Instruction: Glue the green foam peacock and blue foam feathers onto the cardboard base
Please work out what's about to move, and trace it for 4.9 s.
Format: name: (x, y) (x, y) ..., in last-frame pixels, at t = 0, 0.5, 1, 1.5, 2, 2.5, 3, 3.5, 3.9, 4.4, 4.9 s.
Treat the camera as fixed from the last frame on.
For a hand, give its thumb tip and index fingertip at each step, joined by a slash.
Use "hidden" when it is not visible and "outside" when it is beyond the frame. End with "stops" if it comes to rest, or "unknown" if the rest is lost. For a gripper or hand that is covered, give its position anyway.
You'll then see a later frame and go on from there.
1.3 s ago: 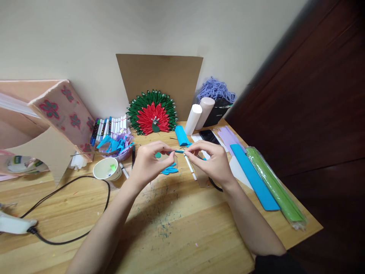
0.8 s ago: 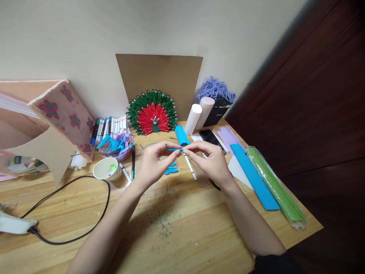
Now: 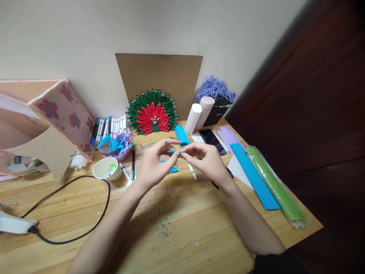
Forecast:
small blue foam feather strip: (177, 152) (179, 150) (180, 151) (182, 152) (182, 151) (182, 154) (182, 155) (179, 153) (177, 152) (173, 159) (169, 182)
left hand: (180, 152)/(181, 144) (175, 151)/(179, 146) (180, 154)/(185, 148) (177, 156)/(188, 148) (178, 155)/(185, 149) (180, 157)/(184, 154) (180, 158)/(183, 158) (176, 155)/(178, 156) (170, 153)/(173, 154) (173, 146)/(171, 152) (164, 143)/(163, 144)
right hand: (182, 154)/(181, 153) (190, 150)/(190, 148) (184, 152)/(183, 150) (183, 153)/(183, 150) (184, 154)/(183, 148) (184, 156)/(183, 153) (186, 157)/(185, 156) (191, 153)/(190, 151) (188, 154)/(187, 156) (183, 155)/(181, 151) (179, 174)/(175, 179)

